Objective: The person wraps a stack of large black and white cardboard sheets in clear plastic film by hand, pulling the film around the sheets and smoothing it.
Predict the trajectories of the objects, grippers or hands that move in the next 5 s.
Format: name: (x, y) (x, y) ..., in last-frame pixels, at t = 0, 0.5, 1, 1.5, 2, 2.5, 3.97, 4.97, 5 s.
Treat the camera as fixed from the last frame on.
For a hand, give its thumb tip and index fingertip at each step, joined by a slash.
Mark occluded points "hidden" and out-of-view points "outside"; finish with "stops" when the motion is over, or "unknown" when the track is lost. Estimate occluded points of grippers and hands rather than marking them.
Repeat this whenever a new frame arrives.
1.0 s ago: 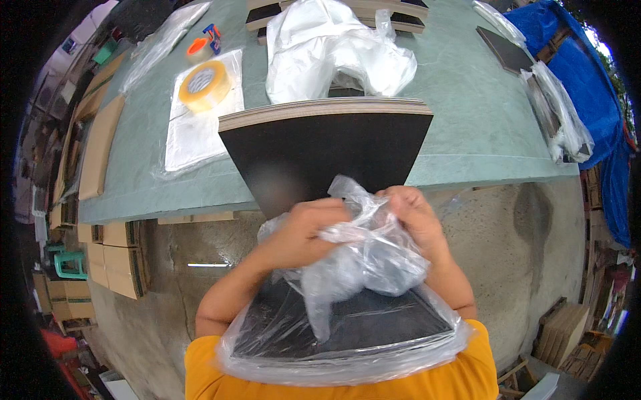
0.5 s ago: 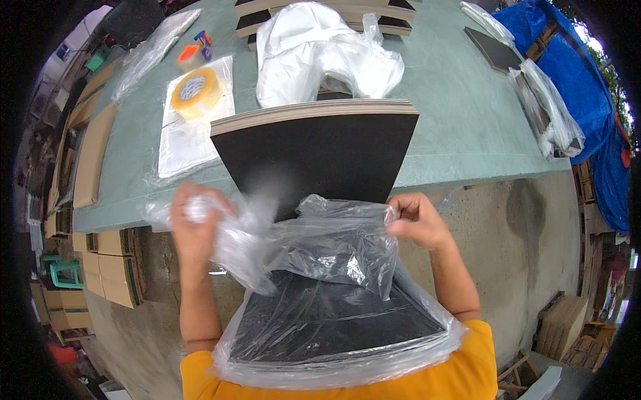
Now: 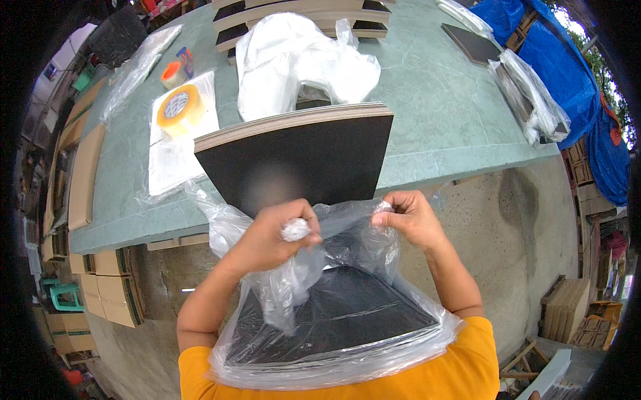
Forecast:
clear plastic film: (306, 250) (315, 248) (313, 255) (296, 248) (268, 257) (275, 264) (288, 255) (202, 213) (200, 207)
left hand: (327, 241)/(311, 233) (311, 216)/(301, 217) (310, 215)/(297, 213) (242, 218)/(236, 218) (298, 229)/(285, 222) (317, 222)/(300, 219) (277, 326)/(300, 311) (156, 191)/(148, 175) (151, 186)/(141, 166)
right hand: (374, 212)/(380, 223) (342, 211)/(341, 204) (330, 218)/(335, 207) (358, 183)/(350, 189) (325, 190)/(329, 188) (313, 201)/(321, 209) (356, 274)/(346, 259) (357, 191)/(336, 168) (354, 196)/(328, 171)

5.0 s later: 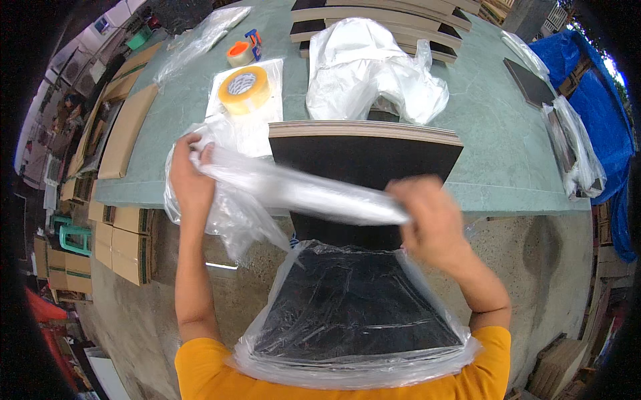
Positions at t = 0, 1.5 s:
clear plastic film: (260, 192) (253, 241)
large black and white cardboard sheet: (363, 170) (350, 307)
left hand: (206, 158)/(200, 136) (326, 256)/(325, 252)
right hand: (413, 213)/(397, 185) (367, 272)/(368, 259)

